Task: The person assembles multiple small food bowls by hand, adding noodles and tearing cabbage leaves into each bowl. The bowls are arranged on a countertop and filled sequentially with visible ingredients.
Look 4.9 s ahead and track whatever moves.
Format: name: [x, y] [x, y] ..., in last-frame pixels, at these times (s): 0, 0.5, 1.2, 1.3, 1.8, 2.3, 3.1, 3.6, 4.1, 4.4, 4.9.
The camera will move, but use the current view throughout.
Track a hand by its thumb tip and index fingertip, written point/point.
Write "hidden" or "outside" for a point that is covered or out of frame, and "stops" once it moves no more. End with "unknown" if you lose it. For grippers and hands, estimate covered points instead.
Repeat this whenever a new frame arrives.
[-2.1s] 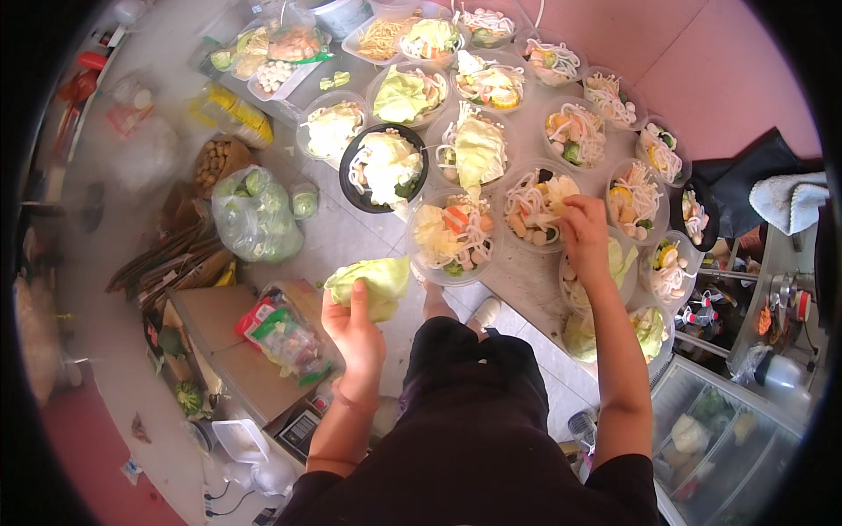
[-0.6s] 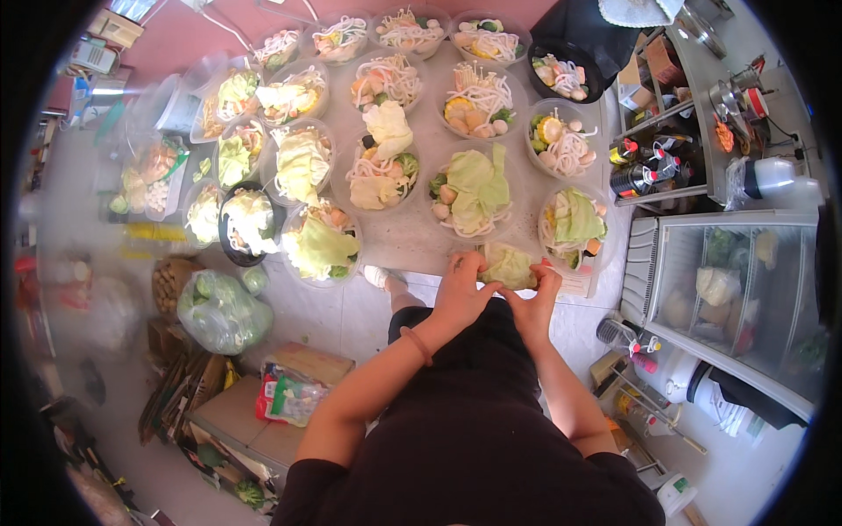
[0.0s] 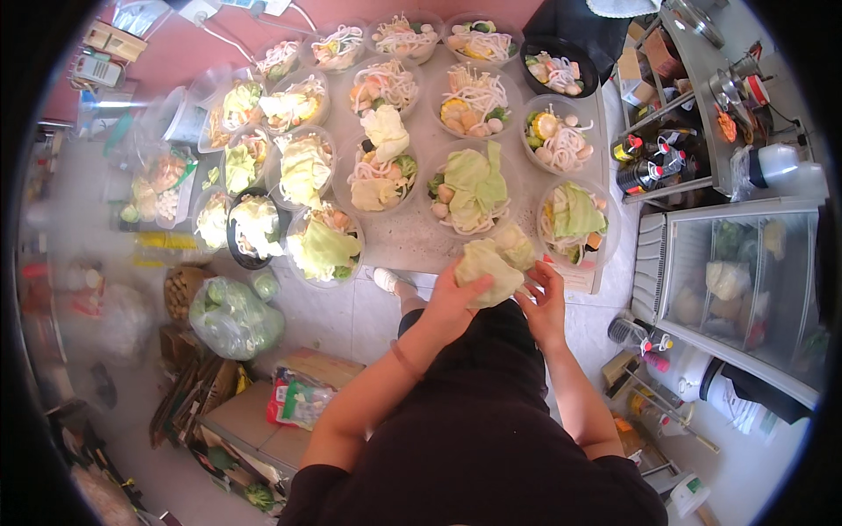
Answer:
cabbage chunk: [514, 245] [514, 245] [518, 274] [515, 279] [492, 295] [352, 338] [278, 503] [260, 486] [294, 435] [335, 382] [321, 398]
broad light green cabbage leaf: [487, 272] [553, 213] [559, 138] [559, 138] [559, 138] [559, 138] [559, 138] [559, 138] [559, 138] hidden hidden
pale cabbage leaf: hidden hidden hidden hidden hidden hidden hidden [342, 455] [587, 182] [558, 137] [558, 137]
left hand: [490, 280]/[488, 253] [477, 275]/[470, 255] [492, 295]/[480, 250] [490, 299]/[485, 253] [474, 315]/[463, 285] [312, 398]/[302, 395] [305, 502]/[287, 482] [289, 479]/[282, 470] [291, 454]/[286, 420] [329, 403]/[316, 347] [351, 405]/[308, 359]
right hand: [515, 294]/[536, 266] [567, 224]/[567, 213] [508, 288]/[537, 255] [506, 296]/[533, 262] [488, 316]/[519, 276] [389, 320]/[396, 281] [325, 471]/[305, 458] [337, 484]/[327, 481] [612, 188]/[633, 171] [601, 117]/[638, 94] [393, 361]/[368, 292]

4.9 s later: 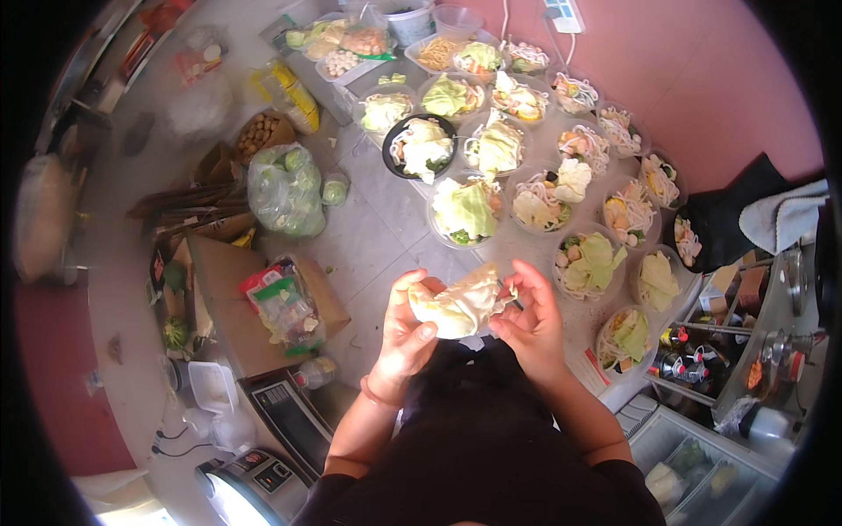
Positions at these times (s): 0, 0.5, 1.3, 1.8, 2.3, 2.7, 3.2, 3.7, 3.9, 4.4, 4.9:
cabbage chunk: [459, 302] [413, 308] [391, 305] [408, 318] [420, 323] [395, 335] [335, 309] [436, 282] [432, 289] [432, 283] [392, 309]
yellowish cabbage leaf: hidden hidden hidden hidden hidden [465, 292] [627, 232] [630, 210] stops
left hand: [433, 330]/[421, 270] [397, 340]/[374, 287] [399, 331]/[374, 283] [407, 335]/[388, 308] [421, 348]/[407, 313] [398, 347]/[376, 327] [309, 319]/[309, 297] [440, 314]/[419, 301] [419, 317]/[403, 306] [335, 294]/[324, 290] [361, 331]/[329, 279]
right hand: [489, 325]/[512, 266] [436, 336]/[459, 267] [412, 329]/[415, 278] [430, 308]/[423, 288] [433, 308]/[422, 297] [457, 272]/[441, 271] [640, 229]/[640, 212] [446, 302]/[449, 251] [436, 298]/[441, 262] [466, 269]/[440, 240] [394, 336]/[390, 275]

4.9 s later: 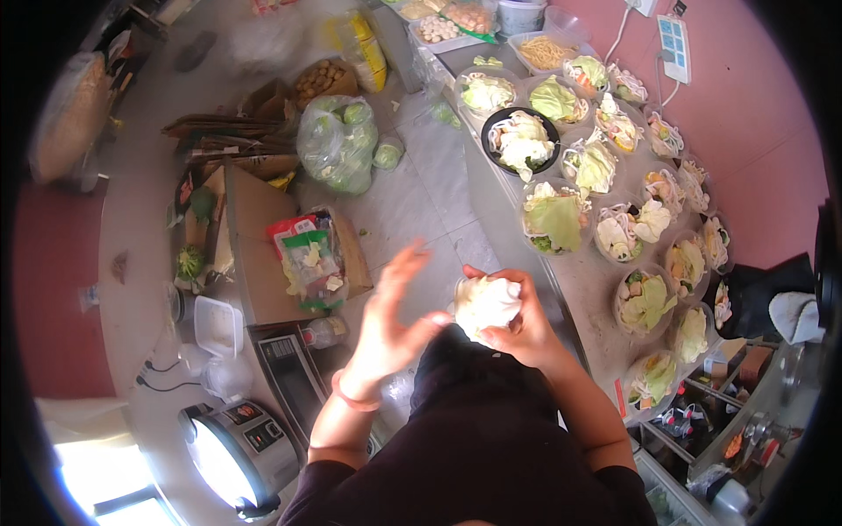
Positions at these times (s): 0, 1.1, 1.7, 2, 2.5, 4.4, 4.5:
cabbage chunk: [485, 305] [479, 308] [516, 307] [580, 294] [650, 357] [535, 286] [535, 286]
cream inner cabbage leaf: hidden hidden hidden [496, 319] [688, 239] [662, 187] [662, 187]
left hand: [446, 320]/[427, 256] [462, 350]/[474, 301] [486, 337]/[498, 333] [502, 329]/[502, 305] [708, 242]/[704, 221] [512, 302]/[539, 309] [515, 306]/[544, 310]
right hand: [480, 333]/[490, 268] [505, 292]/[489, 256] [531, 285]/[515, 277] [605, 284]/[585, 265] [659, 368]/[655, 345] [561, 267]/[550, 247] [561, 267]/[549, 249]

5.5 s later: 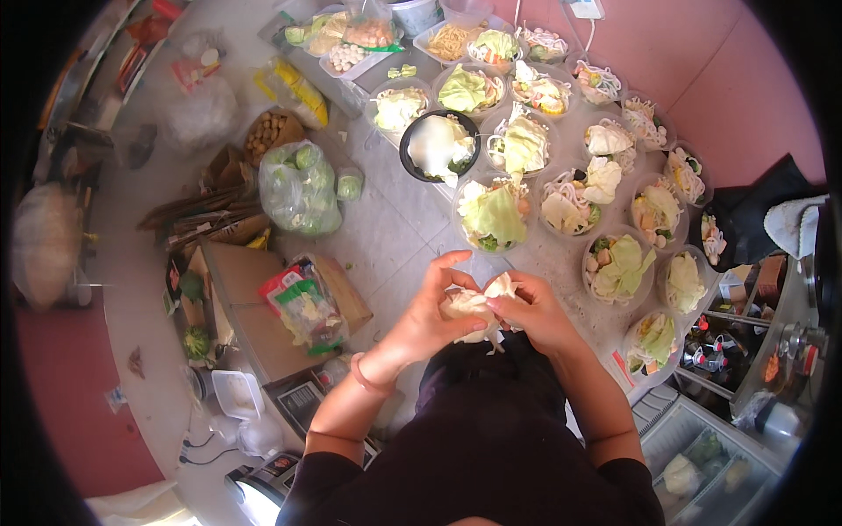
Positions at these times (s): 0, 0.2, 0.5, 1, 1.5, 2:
cabbage chunk: [472, 312] [460, 298] [520, 208] [654, 129] hidden hidden
small cabbage stem piece: [500, 287] [544, 275] [573, 307] [628, 315] [508, 290] [223, 305]
left hand: [481, 319]/[475, 265] [466, 304]/[457, 272] [525, 207]/[513, 181] [656, 126]/[642, 113] [528, 322]/[522, 269] [260, 316]/[233, 307]
right hand: [490, 302]/[486, 293] [531, 268]/[524, 266] [563, 314]/[559, 305] [619, 318]/[618, 309] [530, 238]/[481, 264] [264, 279]/[282, 268]

